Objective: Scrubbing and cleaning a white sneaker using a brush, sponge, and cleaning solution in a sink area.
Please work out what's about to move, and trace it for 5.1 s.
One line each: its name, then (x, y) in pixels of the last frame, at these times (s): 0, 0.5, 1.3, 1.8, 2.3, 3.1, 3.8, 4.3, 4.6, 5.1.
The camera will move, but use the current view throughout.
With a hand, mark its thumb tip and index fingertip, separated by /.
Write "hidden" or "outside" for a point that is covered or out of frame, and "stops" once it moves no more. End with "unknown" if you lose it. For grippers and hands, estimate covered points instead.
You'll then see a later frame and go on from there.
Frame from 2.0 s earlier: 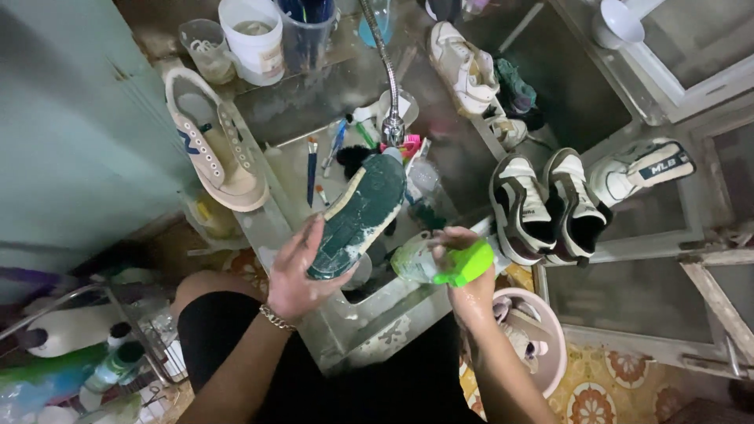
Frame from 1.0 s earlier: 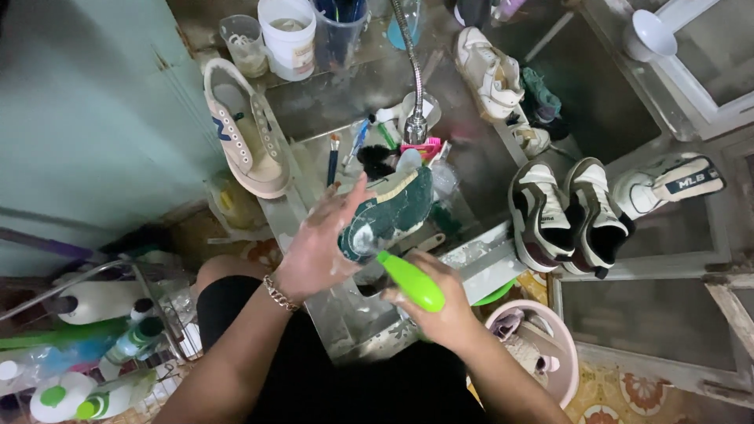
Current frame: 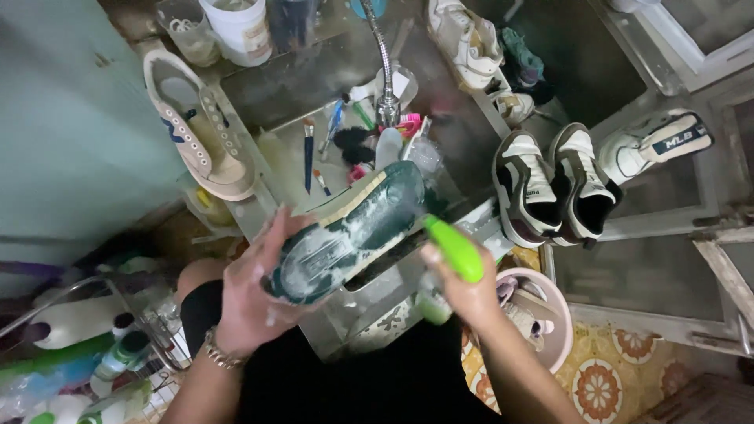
white sneaker with dark green sole: (348, 232) (336, 247) (351, 241) (356, 245) (304, 250) (287, 268) (367, 269) (384, 275) (382, 277) (380, 279)
spray bottle with green trigger: (443, 273) (458, 268) (433, 291) (412, 293) (439, 189) (313, 141) stops
pink scrub brush: (359, 172) (359, 172) (359, 172) (359, 172) (359, 172) (365, 181) (424, 219) (430, 221) (420, 227) (428, 226)
left hand: (310, 288)/(285, 206) (295, 321)/(252, 231) (311, 320)/(279, 236) (337, 320)/(305, 241) (224, 261)/(266, 247) (275, 307)/(262, 292) (357, 322)/(339, 257) (373, 326)/(352, 268) stops
right hand: (421, 258)/(429, 247) (443, 248)/(445, 251) (411, 284)/(419, 277) (386, 292)/(394, 287) (441, 168)/(450, 168) (361, 206)/(366, 193) (425, 259)/(434, 231) (411, 251)/(427, 235) (397, 260)/(407, 240) (413, 246)/(427, 231)

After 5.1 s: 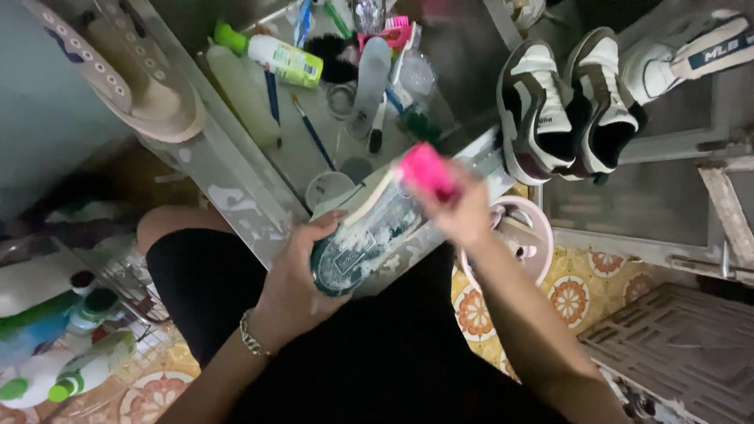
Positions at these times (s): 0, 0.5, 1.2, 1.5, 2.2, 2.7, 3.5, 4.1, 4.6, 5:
white sneaker with dark green sole: (368, 231) (372, 214) (364, 225) (372, 218) (372, 217) (371, 220) (374, 222) (375, 221) (364, 229) (369, 232)
pink scrub brush: (428, 172) (362, 259) (407, 193) (448, 197) (405, 272) (431, 229) (465, 149) (465, 152) (417, 194) (425, 174)
right hand: (405, 188)/(420, 169) (358, 259)/(366, 235) (419, 206)/(419, 197) (416, 218)/(434, 209) (399, 269)/(419, 251) (379, 279)/(388, 242) (418, 170)/(419, 165) (420, 181)/(431, 169) (392, 214)/(391, 189) (397, 201)/(400, 178)

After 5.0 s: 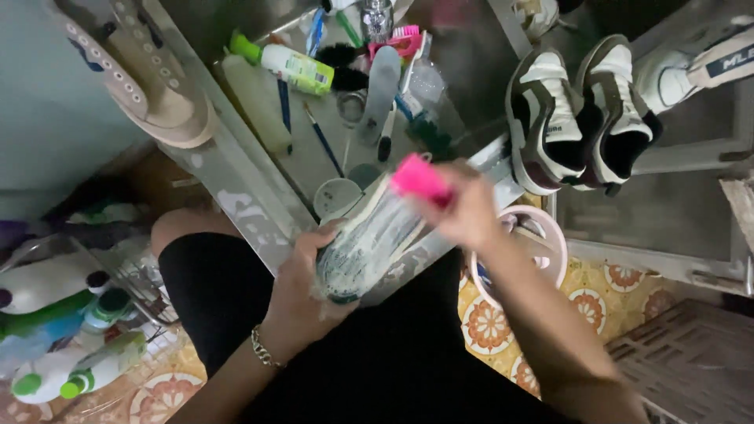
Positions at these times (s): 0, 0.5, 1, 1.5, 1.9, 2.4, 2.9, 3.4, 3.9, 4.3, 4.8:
white sneaker with dark green sole: (371, 238) (366, 233) (372, 221) (372, 228) (368, 232) (364, 233) (363, 237) stops
pink scrub brush: (421, 180) (396, 208) (371, 285) (415, 249) (417, 208) (402, 199) (441, 171) (438, 164) (395, 214) (417, 186) (431, 231)
left hand: (365, 300)/(330, 238) (359, 285)/(319, 234) (366, 281)/(326, 237) (360, 296)/(322, 240) (359, 295)/(325, 246) (355, 298)/(321, 247) (345, 307)/(312, 245) (348, 310)/(314, 250) (350, 309)/(319, 251) stops
right hand: (399, 207)/(403, 184) (370, 252)/(374, 221) (398, 234)/(404, 212) (407, 249)/(411, 249) (400, 218)/(407, 213) (401, 202)/(401, 207) (422, 189)/(432, 187) (419, 183)/(428, 166) (383, 234)/(378, 214) (395, 216)/(397, 194) (414, 251)/(415, 235)

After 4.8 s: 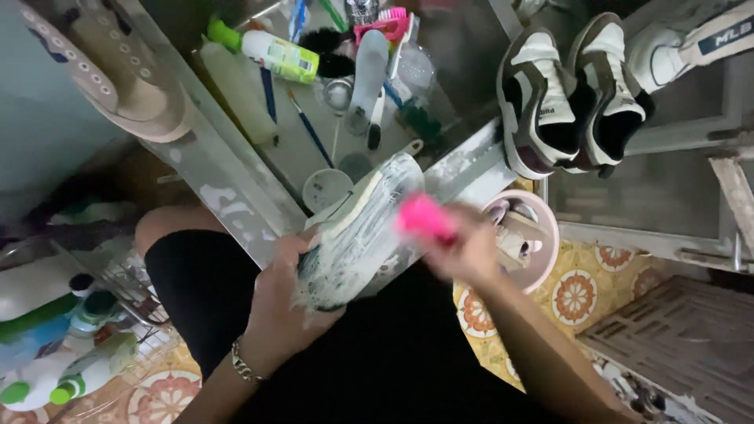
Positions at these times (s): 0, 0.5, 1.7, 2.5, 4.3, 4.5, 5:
pink scrub brush: (426, 220) (382, 292) (371, 241) (366, 270) (413, 218) (425, 211) (429, 152)
left hand: (349, 303)/(313, 246) (348, 300)/(313, 246) (362, 291)/(317, 234) (353, 288)/(314, 237) (343, 297)/(303, 245) (342, 294)/(302, 243) (347, 300)/(306, 235)
right hand: (409, 242)/(410, 225) (379, 294)/(389, 266) (366, 276)/(366, 257) (358, 275)/(364, 242) (406, 228)/(409, 214) (415, 220)/(418, 213) (417, 159)/(436, 163)

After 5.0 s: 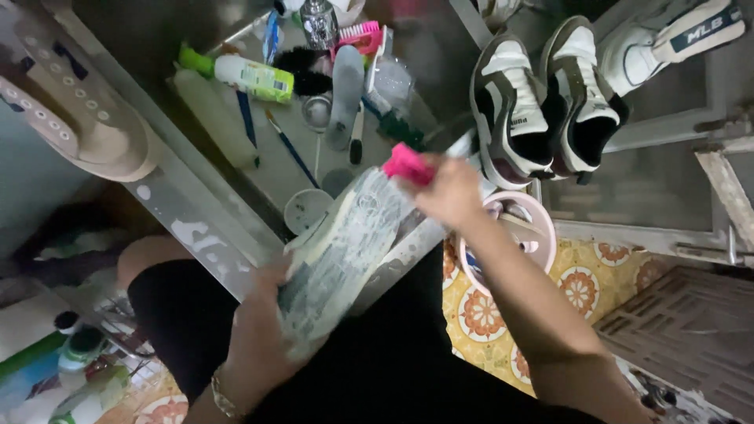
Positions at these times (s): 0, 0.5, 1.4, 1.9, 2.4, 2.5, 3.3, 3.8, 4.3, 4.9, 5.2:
white sneaker with dark green sole: (342, 259) (340, 263) (333, 262) (341, 261) (338, 258) (337, 258) (268, 237) (250, 232) (277, 243) (301, 237) (301, 233)
pink scrub brush: (408, 166) (407, 169) (427, 230) (426, 221) (422, 212) (421, 212) (420, 167) (406, 165) (391, 163) (343, 250) (347, 256)
left hand: (331, 325)/(287, 260) (322, 322)/(286, 261) (321, 330)/(280, 272) (328, 332)/(293, 263) (323, 331)/(291, 260) (319, 329)/(290, 261) (265, 302)/(230, 272) (288, 310)/(259, 266) (296, 309)/(242, 241) (300, 314)/(288, 234) (298, 318)/(291, 234)
right hand: (396, 175)/(417, 176) (397, 181)/(409, 167) (426, 253)/(397, 187) (422, 247)/(387, 178) (421, 232)/(390, 185) (425, 236)/(389, 184) (405, 181)/(409, 150) (312, 237)/(325, 209) (374, 188)/(381, 158) (332, 264)/(342, 240) (333, 263)/(345, 239)

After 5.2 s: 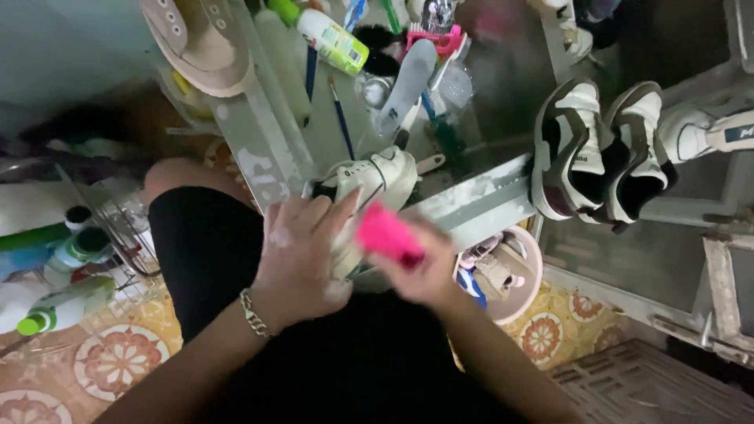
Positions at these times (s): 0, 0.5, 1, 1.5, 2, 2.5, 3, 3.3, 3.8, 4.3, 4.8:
white sneaker with dark green sole: (365, 200) (364, 208) (366, 212) (367, 211) (342, 248) (321, 260) (319, 254) (319, 256) (322, 251) (322, 250) (311, 252)
pink scrub brush: (389, 236) (410, 217) (415, 221) (405, 233) (383, 277) (404, 236) (417, 212) (408, 228) (423, 204) (426, 199) (404, 221)
left hand: (335, 279)/(359, 197) (338, 271)/(360, 193) (341, 274)/(366, 197) (333, 264)/(358, 211) (317, 321)/(340, 234) (311, 329)/(309, 243) (308, 325)/(303, 240) (307, 327)/(306, 240) (311, 325)/(306, 240) (303, 322)/(302, 236) (287, 313)/(304, 230)
right hand: (374, 238)/(392, 219) (385, 241)/(400, 225) (388, 253)/(396, 236) (380, 255)/(391, 237) (378, 281)/(388, 259) (396, 244)/(399, 234) (404, 230)/(409, 219) (396, 243)/(399, 222) (403, 232)/(406, 208) (406, 223)/(405, 205) (394, 236)/(401, 224)

